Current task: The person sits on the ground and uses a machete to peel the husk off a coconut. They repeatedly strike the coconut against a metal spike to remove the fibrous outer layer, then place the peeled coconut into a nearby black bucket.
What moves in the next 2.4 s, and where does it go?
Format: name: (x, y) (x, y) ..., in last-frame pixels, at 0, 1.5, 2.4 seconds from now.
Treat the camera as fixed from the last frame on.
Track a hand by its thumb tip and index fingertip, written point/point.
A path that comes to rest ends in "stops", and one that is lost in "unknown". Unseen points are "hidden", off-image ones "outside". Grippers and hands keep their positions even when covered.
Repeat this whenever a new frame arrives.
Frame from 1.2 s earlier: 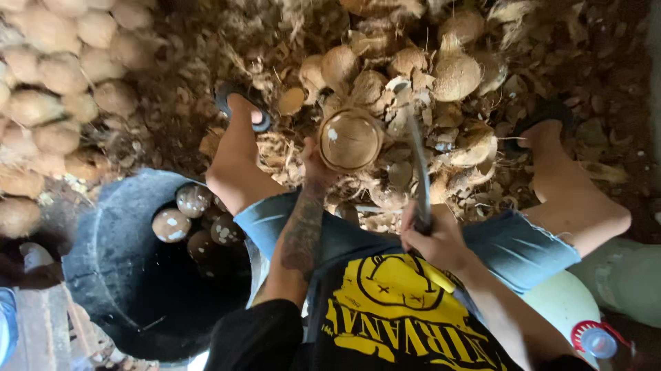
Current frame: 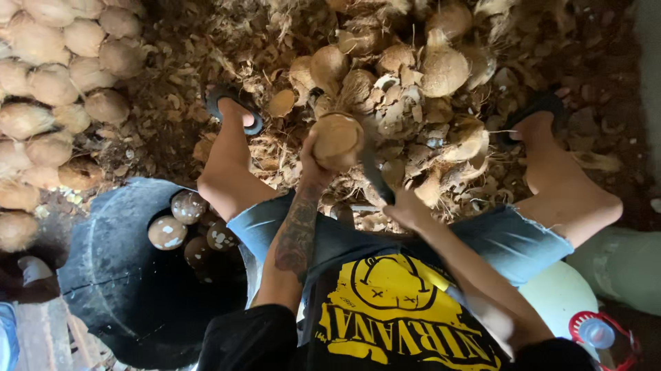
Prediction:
machete: (375, 173) (435, 140) (379, 172)
left hand: (315, 129)/(338, 126) (312, 130)/(331, 124) (313, 146)/(333, 137)
right hand: (389, 219)/(392, 221) (405, 202)/(410, 213) (394, 219)/(396, 220)

